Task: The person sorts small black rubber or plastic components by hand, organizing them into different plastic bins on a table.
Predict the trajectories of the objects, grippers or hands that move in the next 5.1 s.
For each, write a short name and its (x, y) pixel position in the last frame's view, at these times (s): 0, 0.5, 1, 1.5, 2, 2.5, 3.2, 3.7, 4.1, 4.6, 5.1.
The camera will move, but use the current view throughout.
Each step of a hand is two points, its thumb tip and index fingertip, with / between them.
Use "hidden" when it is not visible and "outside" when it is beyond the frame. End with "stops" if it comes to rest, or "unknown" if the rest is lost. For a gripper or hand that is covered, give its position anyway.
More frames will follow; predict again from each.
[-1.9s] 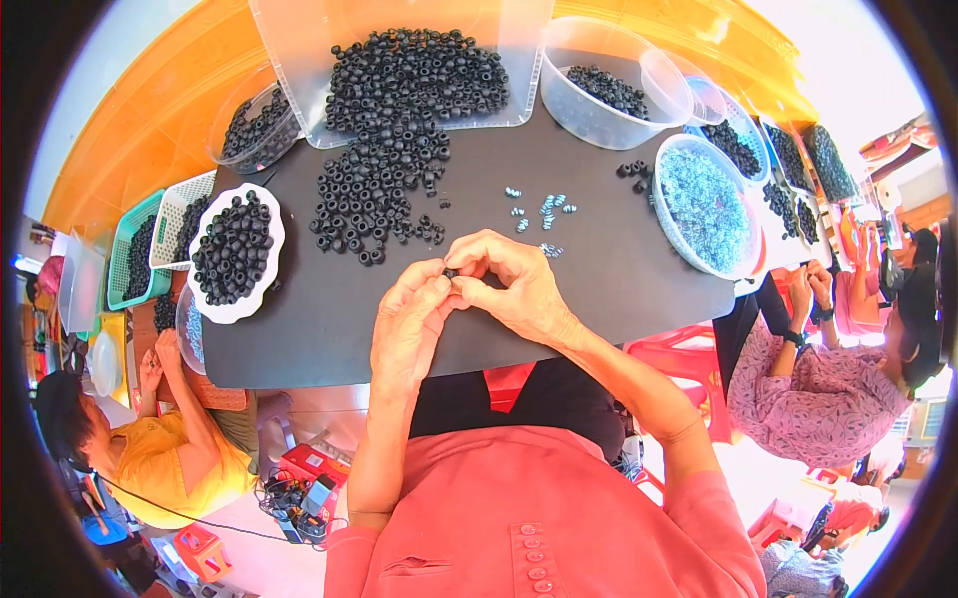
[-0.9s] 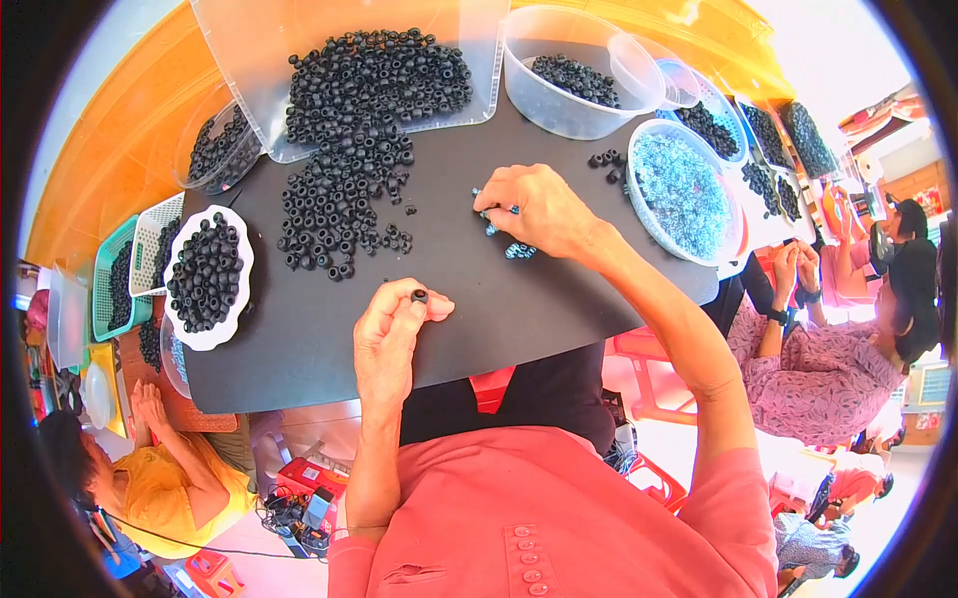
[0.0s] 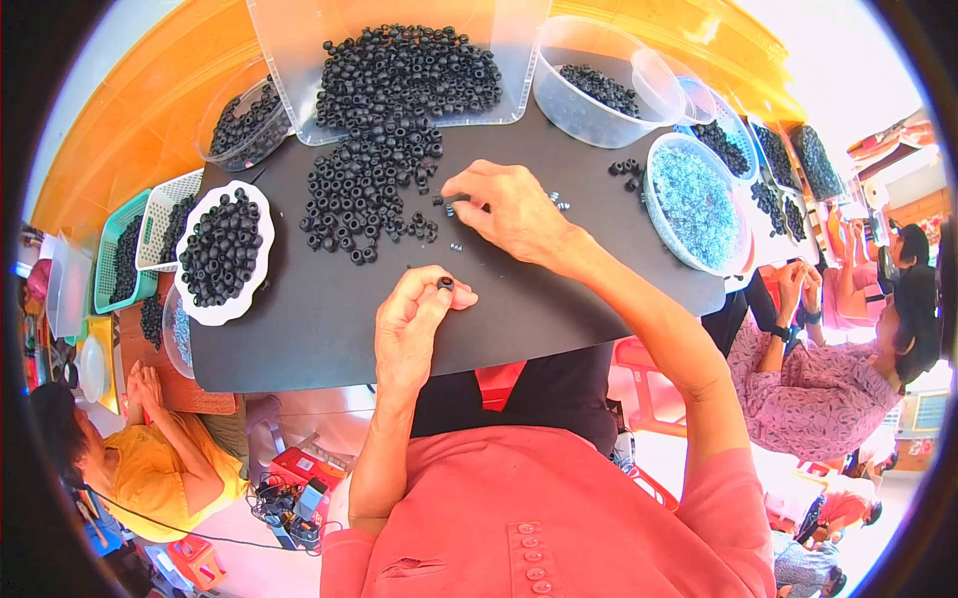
small black plastic plunger: hidden (452, 203) (445, 257) (445, 278) hidden hidden hidden hidden hidden hidden hidden
small black plastic plunger: hidden hidden hidden hidden hidden (445, 205) (446, 278) hidden hidden hidden hidden
right hand: (465, 205)/(453, 189) (460, 211)/(457, 198) (455, 247)/(449, 240) (453, 281)/(437, 272) (453, 270)/(442, 263) (455, 209)/(441, 197) (455, 276)/(441, 273) (454, 279)/(443, 272) (460, 279)/(444, 274) (456, 287)/(440, 270) (455, 292)/(441, 267)

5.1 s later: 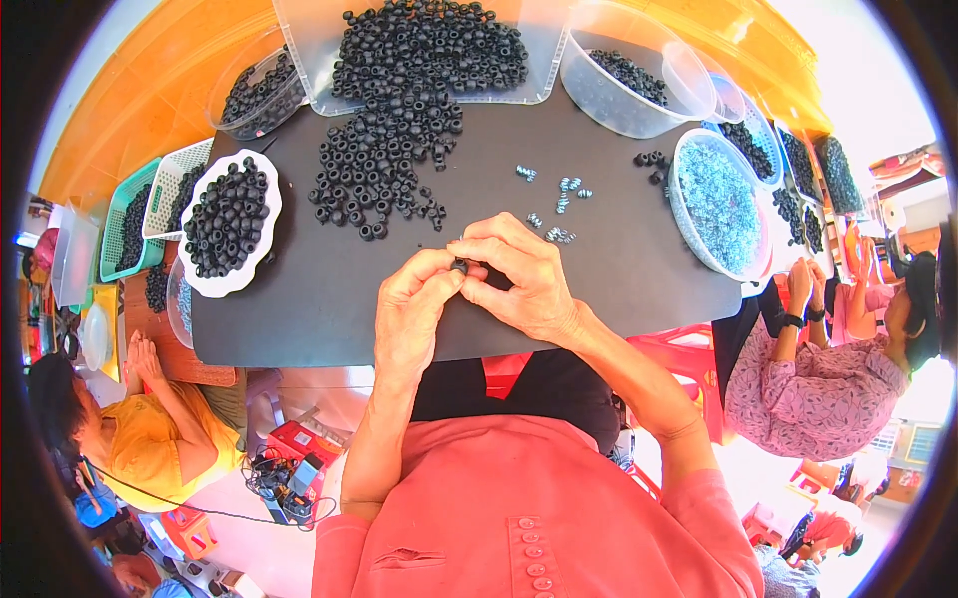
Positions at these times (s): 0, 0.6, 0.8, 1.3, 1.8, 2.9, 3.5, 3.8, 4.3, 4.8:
black plastic bead: hidden hidden hidden hidden hidden (477, 224) (468, 245) (476, 246) (478, 246) (467, 249)
small blue spring: (463, 240) (463, 240) (463, 240) (463, 240) (467, 247) (490, 224) (484, 235) hidden hidden hidden
left hand: (453, 274)/(466, 260) (441, 271)/(453, 261) (414, 273)/(428, 263) (426, 275)/(434, 267) (427, 272)/(433, 264) (475, 240)/(480, 211) (464, 255)/(476, 241) (467, 254)/(484, 236) (464, 249)/(486, 233) (453, 272)/(475, 262)
right hand: (468, 273)/(456, 245) (464, 272)/(459, 244) (515, 222)/(512, 201) (488, 205)/(485, 193) (477, 253)/(472, 240) (495, 236)/(492, 223) (493, 245)/(488, 233) (490, 251)/(490, 234) (487, 255)/(480, 232) (475, 273)/(461, 260)

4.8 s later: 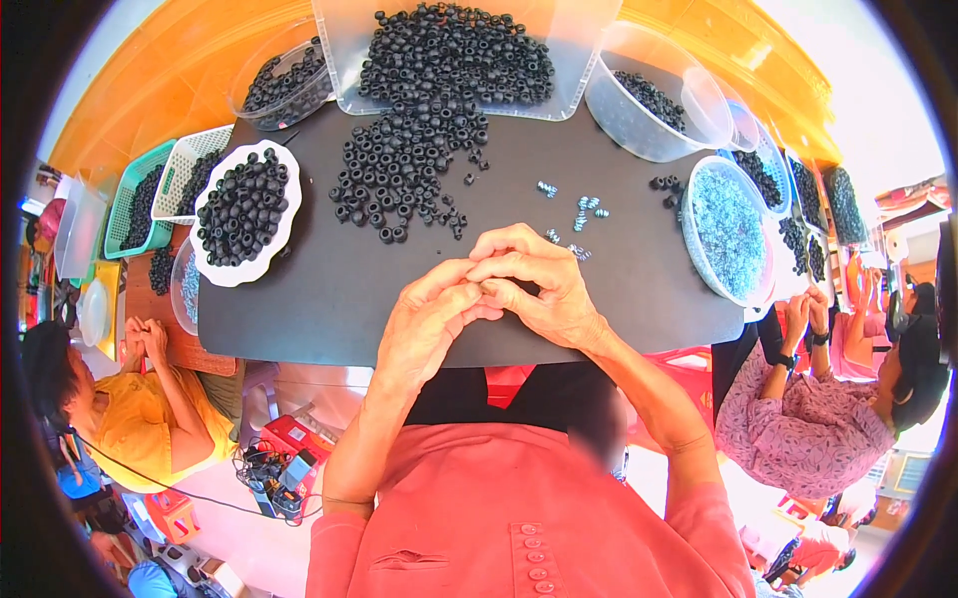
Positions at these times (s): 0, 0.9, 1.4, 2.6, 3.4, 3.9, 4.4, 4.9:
black plastic bead: (483, 261) (462, 266) (474, 272) (478, 274) (486, 274) (484, 272) (481, 266) (489, 271)
small black plastic plunger: hidden (473, 255) (481, 273) hidden hidden hidden hidden hidden
left hand: (468, 283)/(490, 275) (456, 277)/(465, 258) (468, 280)/(472, 265) (470, 280)/(484, 266) (483, 282)/(483, 275) (485, 281)/(482, 276) (471, 270)/(484, 256) (479, 272)/(494, 263)
right hand: (490, 285)/(478, 272) (486, 256)/(475, 251) (492, 273)/(480, 264) (488, 284)/(479, 261) (499, 274)/(490, 263) (501, 272)/(488, 260) (491, 283)/(480, 251) (489, 281)/(482, 259)

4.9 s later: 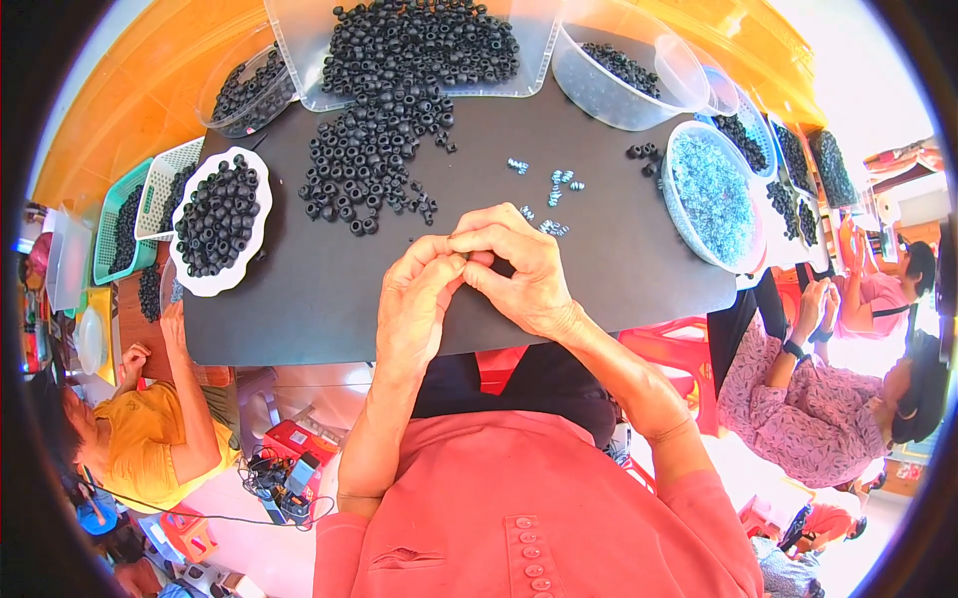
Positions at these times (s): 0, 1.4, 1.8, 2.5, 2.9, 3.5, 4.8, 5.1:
small blue spring: hidden hidden hidden (529, 210) (476, 233) (468, 249) hidden hidden
left hand: (453, 257)/(468, 246) (434, 259)/(448, 252) (436, 259)/(449, 251) (433, 258)/(450, 259) (449, 267)/(456, 264) (358, 241)/(354, 213) (439, 255)/(459, 241) (442, 260)/(457, 241)
right hand: (465, 265)/(455, 243) (528, 153)/(521, 137) (531, 161)/(528, 151) (537, 216)/(532, 205) (492, 233)/(481, 227) (479, 252)/(471, 244) (460, 265)/(449, 246) (481, 250)/(470, 239)

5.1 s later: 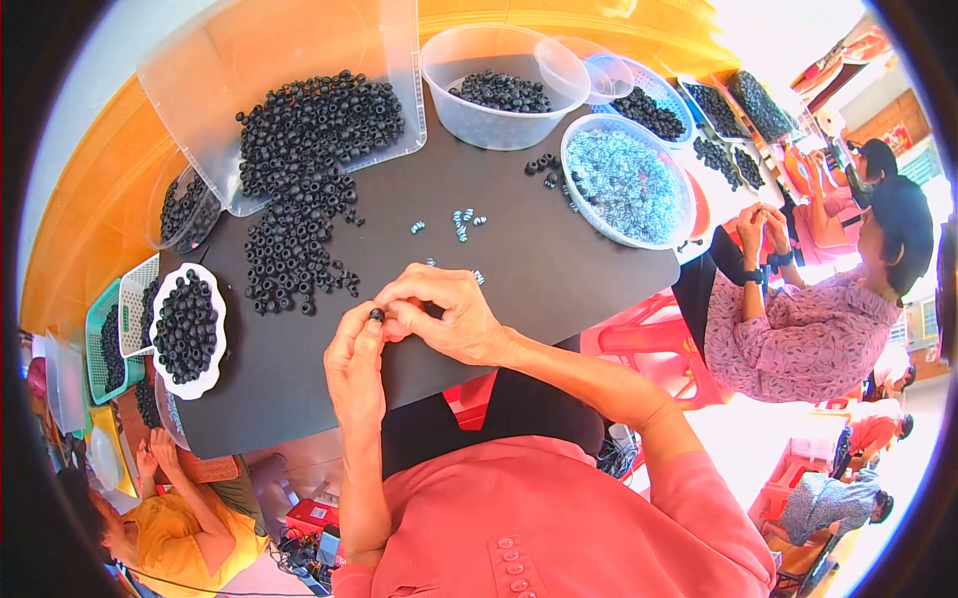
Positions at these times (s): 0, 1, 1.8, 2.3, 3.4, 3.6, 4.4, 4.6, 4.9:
black plastic bead: (376, 315) (382, 325) (376, 325) (366, 324) (374, 328) (372, 327) (386, 328) (394, 333) (385, 326)
small black plastic plunger: hidden hidden (336, 246) (368, 315) hidden hidden hidden hidden hidden
left hand: (372, 324)/(383, 304) (381, 335)/(388, 324) (377, 335)/(382, 324) (366, 331)/(372, 323) (375, 335)/(383, 316) (375, 332)/(381, 314) (379, 337)/(396, 321) stops
right hand: (400, 307)/(386, 301) (346, 249)/(333, 247) (348, 246)/(336, 239) (382, 317)/(361, 312) (386, 323)/(367, 324) (386, 320)/(365, 321) (398, 339)/(379, 317) (401, 342)/(379, 321) (391, 338)/(370, 312)

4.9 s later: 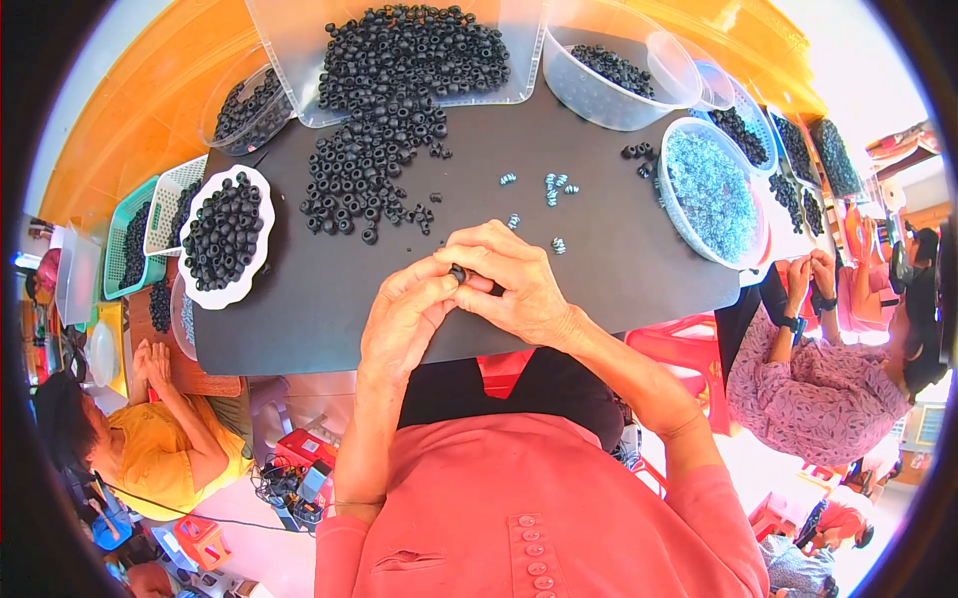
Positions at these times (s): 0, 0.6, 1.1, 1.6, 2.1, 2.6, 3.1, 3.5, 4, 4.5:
black plastic bead: (457, 274) (627, 48) hidden hidden hidden hidden hidden hidden hidden hidden
round tub of blue springs: (713, 193) (713, 193) (713, 193) (712, 194) (712, 197) (721, 203) (695, 200) (688, 205) stops
left hand: (446, 280)/(470, 267) (431, 273)/(448, 275) (488, 289)/(491, 274) (640, 212)/(639, 200) (640, 192)/(651, 179) (644, 198)/(649, 183) (600, 200)/(603, 189) (589, 181)/(587, 168) (582, 198)/(578, 188) (504, 177)/(506, 172)
right hand: (459, 287)/(447, 254) (615, 61)/(624, 48) (591, 244)/(585, 246) (707, 239)/(664, 246) (704, 256)/(680, 255) (699, 256)/(677, 254) (675, 264)/(649, 266) (673, 267)/(641, 276) (611, 296)/(588, 323) (597, 231)/(576, 234)

